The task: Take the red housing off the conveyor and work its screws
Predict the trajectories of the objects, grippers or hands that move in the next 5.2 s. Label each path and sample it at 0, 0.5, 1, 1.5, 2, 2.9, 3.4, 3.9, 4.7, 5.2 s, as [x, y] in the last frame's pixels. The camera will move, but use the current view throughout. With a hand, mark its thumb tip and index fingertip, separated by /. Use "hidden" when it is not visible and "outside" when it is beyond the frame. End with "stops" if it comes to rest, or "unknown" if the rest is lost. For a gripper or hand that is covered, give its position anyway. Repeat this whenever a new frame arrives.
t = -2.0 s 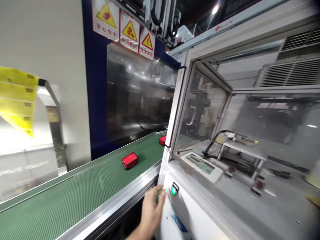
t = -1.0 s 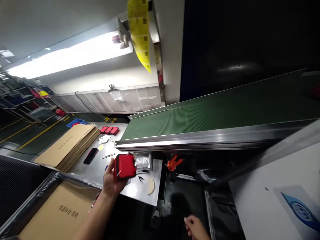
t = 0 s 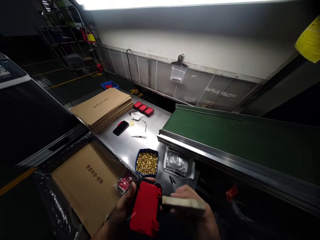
red housing with black trim: [146, 208] [160, 217] [156, 206] [155, 198] [153, 192] [149, 191] [146, 192] [141, 197] [142, 204] [144, 206]
round beige disc: [183, 204] [182, 200] [171, 177] [166, 177] [169, 169] [176, 189] hidden hidden [170, 190] [170, 190]
small metal clippers: [172, 179] [172, 179] [172, 179] [172, 179] [172, 179] [172, 179] [172, 180] [167, 178] [167, 178] [162, 187]
left hand: [134, 181]/[151, 179] [153, 193]/[171, 203] [149, 186]/[163, 190] [147, 179]/[158, 178] [140, 178]/[150, 172] [130, 180]/[145, 173] [138, 189]/[143, 175] [123, 186]/[140, 176] [125, 193]/[142, 180] [127, 194]/[140, 177]
right hand: [173, 209]/[173, 194] [181, 233]/[175, 224] [171, 211]/[167, 203] [174, 202]/[169, 197] [172, 193]/[169, 187] [173, 186]/[176, 191] [172, 182]/[175, 179] [165, 179]/[168, 182] [167, 182]/[168, 172] [158, 196]/[162, 185]

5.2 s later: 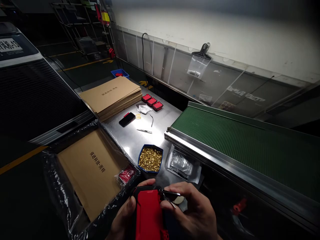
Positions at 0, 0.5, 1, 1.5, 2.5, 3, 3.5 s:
red housing with black trim: [149, 215] [151, 212] [145, 197] [149, 194] [161, 197] [160, 202] [162, 207]
small metal clippers: [170, 195] [171, 197] hidden hidden [201, 208] [201, 220] [206, 219]
left hand: [130, 194]/[144, 177] [133, 195]/[150, 183] [132, 232]/[129, 168] [143, 214]/[135, 179] [168, 233]/[166, 179] [165, 238]/[163, 180] outside/[165, 183]
right hand: [165, 205]/[171, 193] [168, 204]/[172, 196] [172, 186]/[173, 192] [168, 193]/[163, 186] [176, 204]/[173, 184] [171, 214]/[170, 191] [167, 222]/[173, 180]

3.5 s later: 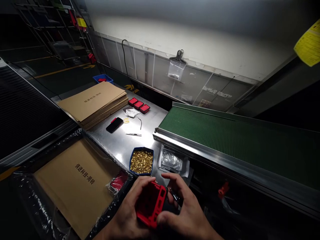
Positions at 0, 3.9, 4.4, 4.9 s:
red housing with black trim: [151, 203] hidden hidden [151, 211]
small metal clippers: [174, 197] [201, 178] [193, 182] [192, 177]
right hand: [156, 215]/[161, 176] [200, 159]/[199, 169] [195, 161]/[192, 172] [195, 160]/[187, 170]

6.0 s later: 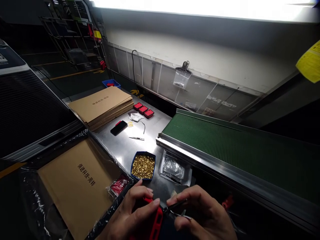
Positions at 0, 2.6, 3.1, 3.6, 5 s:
small metal clippers: [176, 214] hidden [176, 214] [176, 214] [195, 156]
left hand: outside/[156, 203] outside/[157, 204] [146, 238]/[157, 202] [147, 239]/[157, 202] unknown

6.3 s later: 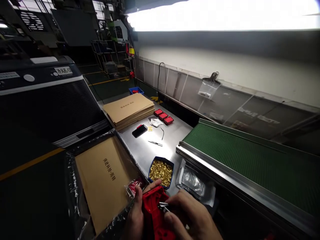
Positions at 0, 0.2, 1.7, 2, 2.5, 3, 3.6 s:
red housing with black trim: [157, 213] [155, 216] [161, 221] [163, 218] [164, 214] [175, 211] [182, 221]
small metal clippers: [164, 207] [157, 204] [159, 202] [167, 200] hidden hidden [192, 191]
left hand: [138, 184]/[156, 179] [139, 187]/[154, 179] [148, 183]/[171, 186] [146, 184]/[169, 184] [142, 192]/[164, 185] [156, 191]/[163, 189] outside/[184, 204]
right hand: [169, 212]/[167, 209] [163, 208]/[159, 209] [167, 204]/[160, 199] [175, 202]/[170, 198] unknown

